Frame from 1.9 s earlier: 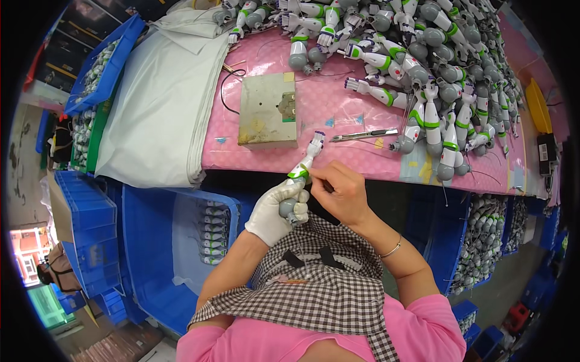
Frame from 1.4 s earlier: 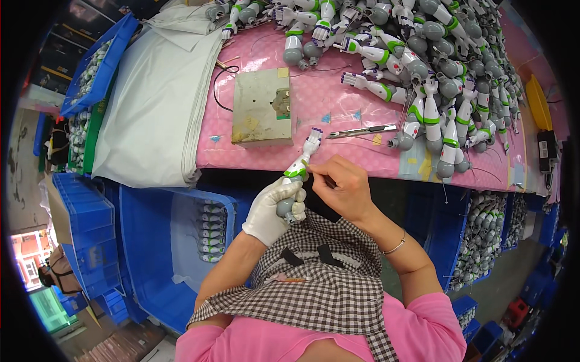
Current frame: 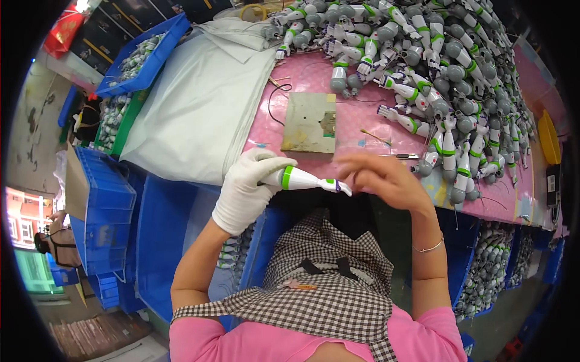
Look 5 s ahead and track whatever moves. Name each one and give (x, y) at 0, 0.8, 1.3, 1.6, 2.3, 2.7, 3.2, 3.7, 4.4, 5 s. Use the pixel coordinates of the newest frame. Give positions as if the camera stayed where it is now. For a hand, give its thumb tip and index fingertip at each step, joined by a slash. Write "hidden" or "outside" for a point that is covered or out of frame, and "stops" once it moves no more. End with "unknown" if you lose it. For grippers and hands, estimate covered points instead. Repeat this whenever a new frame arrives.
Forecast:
white and green toy arm with grey ball joint: (290, 178) (317, 183) (324, 182) (324, 181) (326, 176) (326, 177) (326, 176) (324, 178) (305, 183) (307, 178)
left hand: (280, 186)/(290, 162) (318, 203)/(312, 178) (329, 195)/(321, 168) (326, 196)/(318, 167) (328, 193)/(315, 165) (328, 193)/(314, 165) (328, 194)/(314, 164) (329, 203)/(319, 166) (289, 164)/(306, 174) (293, 163)/(305, 184)
right hand: (356, 182)/(345, 162) (382, 133)/(387, 132) (339, 190)/(336, 182) (342, 187)/(340, 180) (330, 201)/(325, 193) (330, 201)/(326, 195) (328, 204)/(324, 198) (333, 200)/(329, 192) (373, 145)/(368, 140) (359, 160)/(333, 161)

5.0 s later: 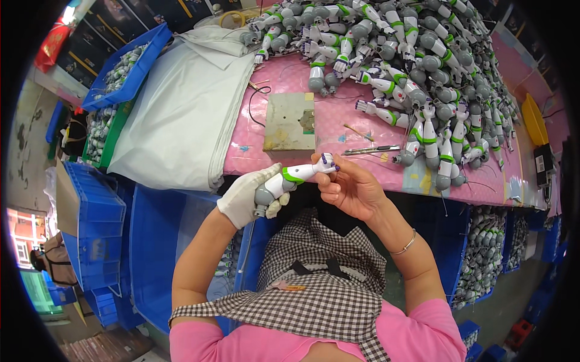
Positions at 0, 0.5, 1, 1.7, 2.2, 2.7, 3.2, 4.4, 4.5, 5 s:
white and green toy arm with grey ball joint: (290, 176) (268, 185) (276, 191) (305, 205) (307, 208) (306, 206) (307, 207) (301, 206) stops
thin wooden cotton swab: (359, 133) (359, 133) (359, 133) (327, 182) (311, 185) (312, 183) (313, 184) (333, 188) (324, 205) (305, 218)
left hand: (275, 164)/(288, 183) (241, 153)/(258, 143) (258, 169)/(280, 163) (293, 182)/(317, 189) (295, 185)/(314, 193) (294, 184)/(313, 192) (295, 182)/(311, 194) (286, 175)/(314, 185) stops
right hand: (339, 155)/(313, 159) (304, 227)/(280, 218) (314, 214)/(299, 203) (343, 184)/(340, 178) (323, 195)/(319, 186) (325, 191)/(319, 183) (324, 193)/(319, 184) (343, 192)/(341, 185) (335, 210)/(330, 204) (317, 221)/(309, 218)

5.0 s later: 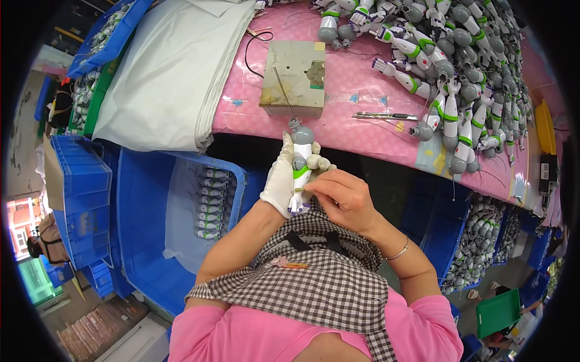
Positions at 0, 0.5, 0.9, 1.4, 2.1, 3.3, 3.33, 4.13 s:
white and green toy arm with grey ball joint: (301, 170) (307, 179) (297, 176) (302, 185) (289, 133) (292, 127) (293, 127) (168, 226)
thin wooden cotton swab: (305, 188) (364, 92) hidden hidden hidden (367, 99) stops
left hand: (282, 133)/(314, 148) (284, 142)/(316, 153) (288, 147)/(310, 148) (281, 139)/(329, 162) (296, 114)/(302, 112) (299, 105)/(308, 106) (300, 105)/(309, 106) (177, 213)/(179, 216)
right hand: (318, 191)/(310, 187) (371, 100)/(370, 97) (360, 104)/(351, 95) (350, 97)/(341, 99) (335, 81)/(330, 89) (333, 83)/(340, 85) (334, 84)/(341, 85) (440, 32)/(436, 21)

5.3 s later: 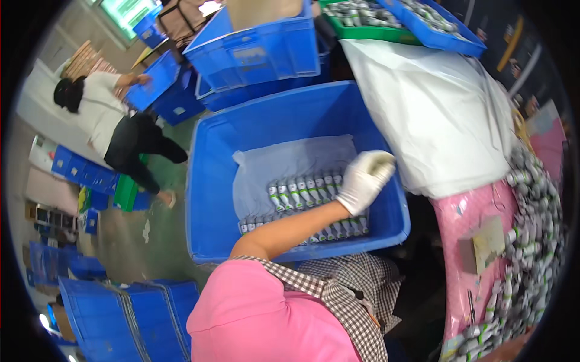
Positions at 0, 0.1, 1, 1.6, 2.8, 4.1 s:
white and green toy arm with grey ball joint: hidden hidden (447, 235) (426, 269) (447, 248) (438, 248)
left hand: (387, 170)/(385, 162) (447, 225)/(447, 221) (476, 215)/(480, 235) (458, 249)/(453, 271) (480, 248)/(474, 252) (449, 249)/(454, 234)

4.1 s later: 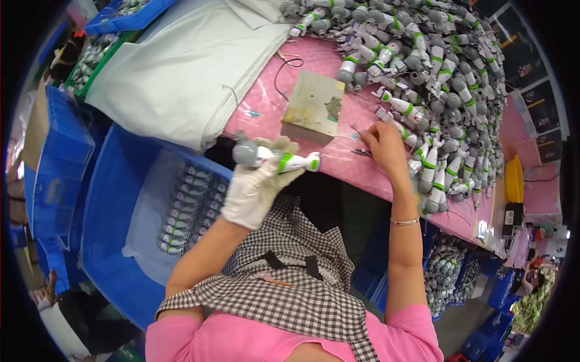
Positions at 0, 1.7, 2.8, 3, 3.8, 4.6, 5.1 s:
white and green toy arm with grey ball joint: (351, 62) hidden (329, 58) (315, 81) (291, 126) (307, 182) (306, 150)
left hand: (274, 159)/(267, 143) (173, 243)/(176, 242) (295, 61)/(297, 53) (294, 54)/(304, 54) (267, 85)/(309, 94) (324, 181)/(319, 172) (317, 134)/(317, 138)
right hand: (368, 134)/(375, 133) (419, 115)/(422, 109) (329, 64)/(337, 45) (343, 101)/(342, 97) (329, 153)/(321, 146) (356, 128)/(349, 124) (342, 122)/(343, 121)

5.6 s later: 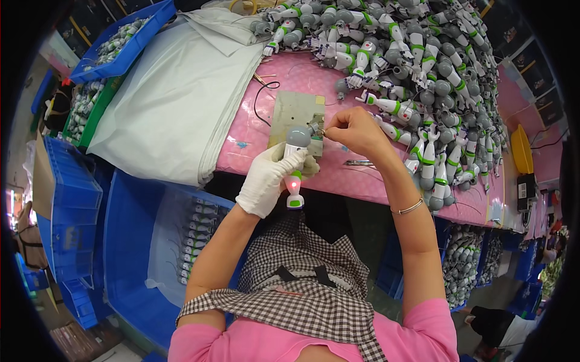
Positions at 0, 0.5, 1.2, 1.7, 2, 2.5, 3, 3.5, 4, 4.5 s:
white and green toy arm with grey ball joint: (294, 170) (238, 176) (200, 289) hidden hidden hidden (193, 295) (193, 295) (193, 295) hidden
white and green toy arm with grey ball joint: (362, 59) (367, 58) (400, 41) (386, 75) (292, 136) (284, 161) (275, 143) (280, 144) (286, 142) (270, 148)
thin wooden cotton swab: (351, 132) (351, 132) (351, 132) (351, 132) (351, 132) (351, 132) (327, 135) (297, 140) (312, 135) (349, 133)
left hand: (302, 150)/(309, 153) (245, 165)/(242, 161) (189, 284)/(190, 290) (178, 274)/(175, 276) (181, 190)/(201, 180) (266, 148)/(281, 138) (269, 139)/(267, 134) (278, 143)/(277, 140) (282, 139)/(275, 134) (229, 123)/(271, 109)
right hand: (331, 134)/(333, 136) (368, 85)/(369, 78) (400, 60)/(400, 51) (387, 130)/(387, 112) (311, 194)/(312, 165) (335, 191)/(326, 171) (326, 147)/(328, 143) (298, 161)/(298, 143) (317, 151)/(317, 137) (357, 134)/(360, 131)

